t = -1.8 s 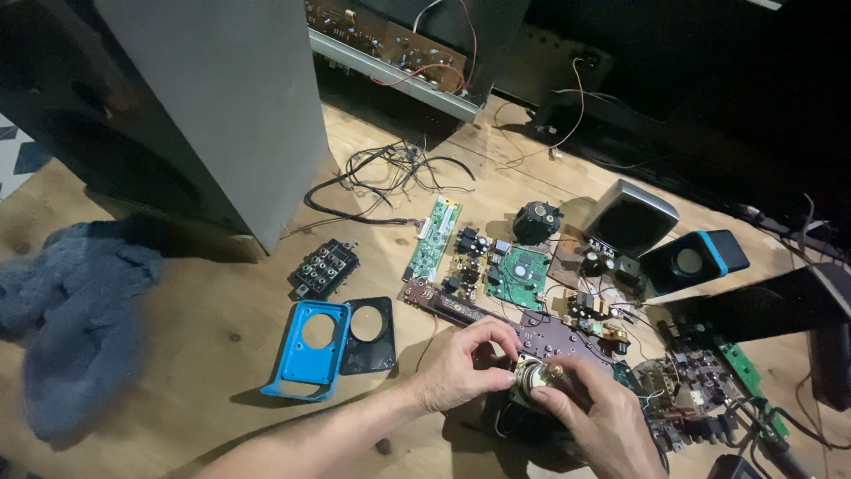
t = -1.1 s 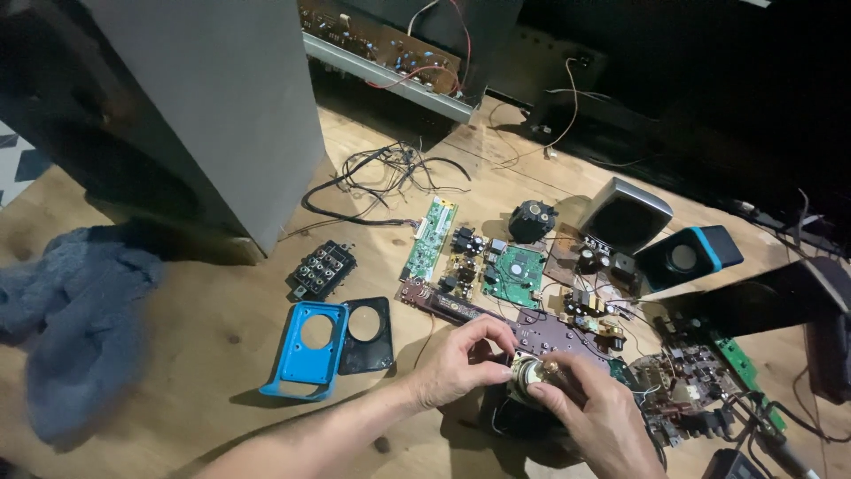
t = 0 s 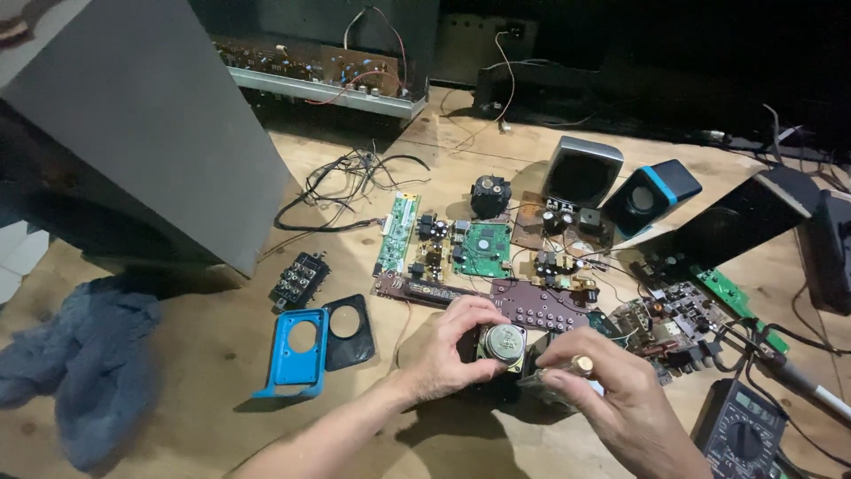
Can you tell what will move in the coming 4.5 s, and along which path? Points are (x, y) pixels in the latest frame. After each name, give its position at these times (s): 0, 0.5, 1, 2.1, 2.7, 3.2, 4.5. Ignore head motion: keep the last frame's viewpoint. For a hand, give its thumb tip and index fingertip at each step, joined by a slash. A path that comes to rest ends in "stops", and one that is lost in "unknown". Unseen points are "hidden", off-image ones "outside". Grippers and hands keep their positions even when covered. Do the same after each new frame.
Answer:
left hand: (503, 364)/(504, 323) (497, 366)/(504, 320) (479, 368)/(500, 320) (487, 375)/(502, 320) (484, 372)/(502, 320) (480, 372)/(501, 321) (514, 424)/(480, 398)
right hand: (547, 369)/(542, 371) (522, 382)/(524, 377) (543, 377)/(536, 369) (522, 392)/(525, 383) (530, 377)/(526, 370) (543, 377)/(532, 375) (521, 427)/(522, 409)

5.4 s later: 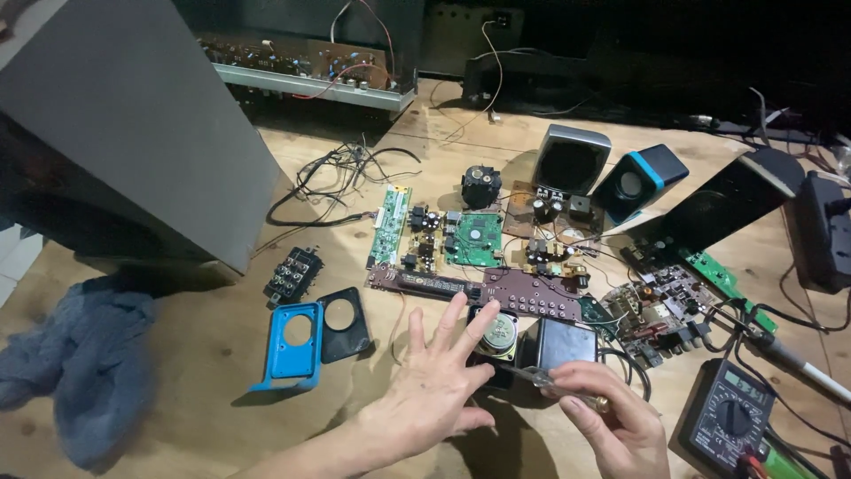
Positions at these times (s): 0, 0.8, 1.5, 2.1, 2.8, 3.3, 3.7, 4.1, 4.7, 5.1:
clear-handled tester screwdriver with brass cap: (553, 385) (574, 383) (526, 382) (527, 374) (537, 379) (534, 377) (536, 376) (563, 317) (568, 303) (590, 275)
left hand: (493, 426)/(480, 383) (484, 361)/(474, 346) (454, 360)/(452, 357) (463, 373)/(465, 366) (463, 375)/(463, 380) (471, 377)/(468, 379) (469, 376)/(468, 381) (492, 323)/(492, 307) (500, 352)/(511, 318) (472, 394)/(511, 289)
right hand: (566, 400)/(555, 383) (596, 391)/(585, 376) (524, 380)/(520, 372) (521, 370)/(518, 366) (520, 375)/(520, 369) (517, 373)/(514, 365) (518, 372)/(514, 365) (576, 292)/(566, 299) (590, 263)/(575, 281) (582, 272)/(571, 288)

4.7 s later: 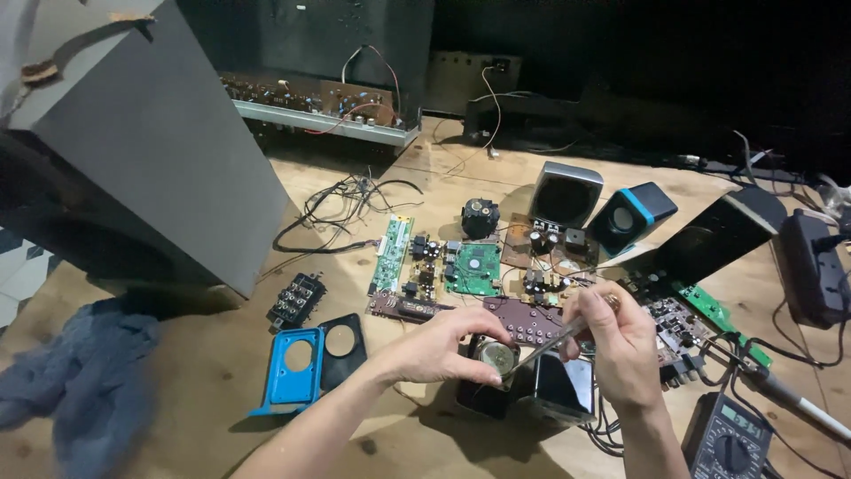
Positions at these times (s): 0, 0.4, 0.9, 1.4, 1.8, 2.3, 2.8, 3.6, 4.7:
small round metal speaker driver: (496, 359) (496, 361) (490, 342) stops
clear-handled tester screwdriver with brass cap: (564, 334) (586, 307) (593, 302) (601, 297) (568, 298) (551, 308) (555, 306) (562, 306) (557, 315)
left hand: (498, 381)/(509, 347) (471, 423)/(509, 319) (472, 404)/(499, 317) (484, 419)/(496, 310) (481, 323)/(500, 318) (482, 338)/(501, 327) stops
right hand: (585, 295)/(571, 312) (577, 304)/(567, 319) (527, 337)/(534, 340) (620, 263)/(595, 281) (608, 257)/(576, 275) (591, 263)/(567, 284) (592, 265)/(566, 285) (613, 267)/(588, 282) (580, 285)/(559, 299)

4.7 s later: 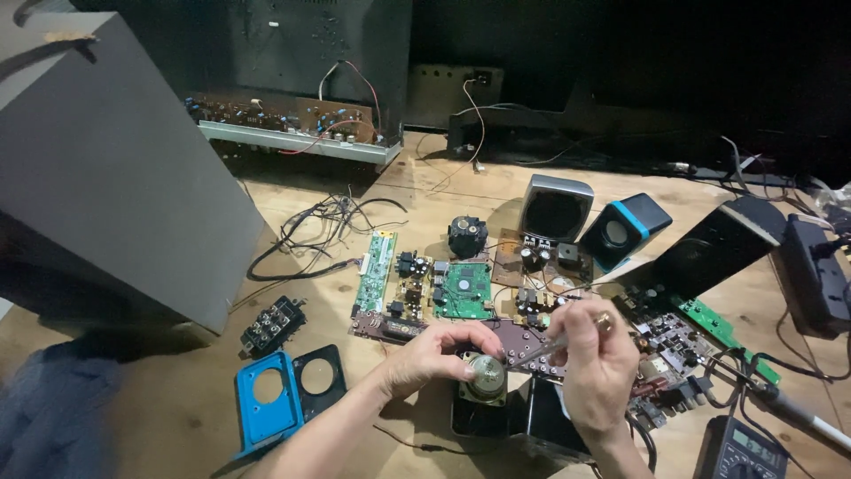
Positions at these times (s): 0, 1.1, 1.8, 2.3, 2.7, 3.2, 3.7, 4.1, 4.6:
clear-handled tester screwdriver with brass cap: (556, 346) (531, 365) (533, 379) (536, 388) (510, 395) (507, 391) (510, 388) (524, 378) (544, 361)
right hand: (579, 313)/(557, 328) (529, 360)/(523, 356) (530, 369)/(524, 375) (527, 381)/(524, 388) (482, 399)/(483, 399) (478, 393)/(479, 394) (483, 391)/(487, 392) (498, 373)/(498, 382) (545, 334)/(534, 356)

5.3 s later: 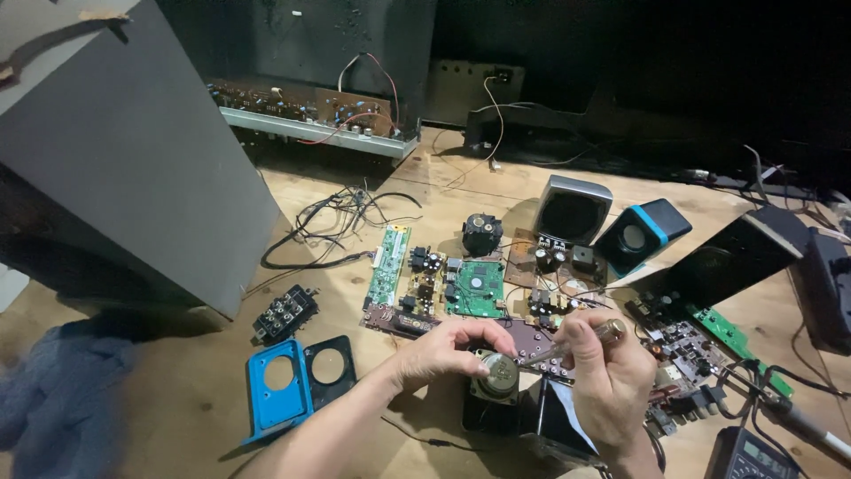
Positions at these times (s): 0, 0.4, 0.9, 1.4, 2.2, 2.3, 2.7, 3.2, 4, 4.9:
clear-handled tester screwdriver with brass cap: (565, 347) (564, 331) (571, 307) (580, 330) (581, 328) (576, 330) (582, 331) (583, 329) (569, 328) (578, 340)
right hand: (573, 323)/(559, 336) (538, 329)/(531, 341) (534, 322)/(531, 335) (542, 336)/(536, 344) (539, 337)/(532, 347) (539, 339)/(534, 343) (546, 334)/(538, 340) (548, 334)/(538, 344) (539, 338)/(532, 345) (521, 366)/(515, 366)

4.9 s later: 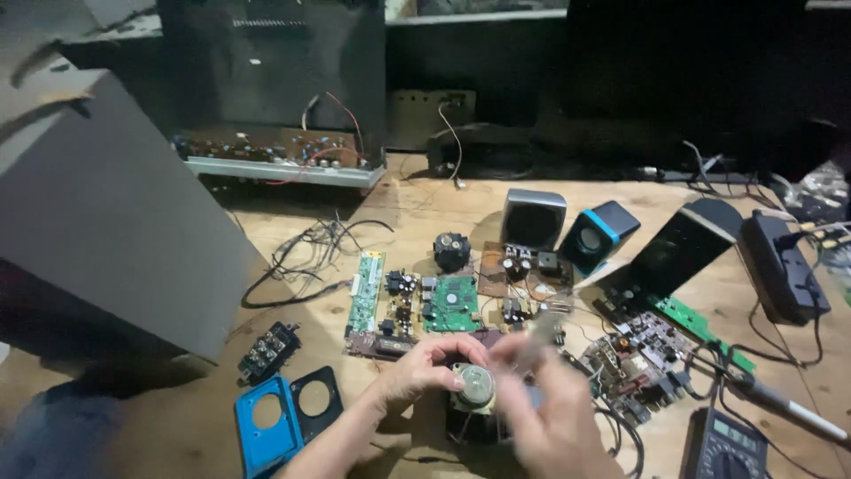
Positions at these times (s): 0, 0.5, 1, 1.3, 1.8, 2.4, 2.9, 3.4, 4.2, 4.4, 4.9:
clear-handled tester screwdriver with brass cap: (535, 343) (417, 421) (370, 452) (353, 463) (546, 311) (556, 326) (555, 328) (544, 329) (528, 377) (544, 358) (545, 351)

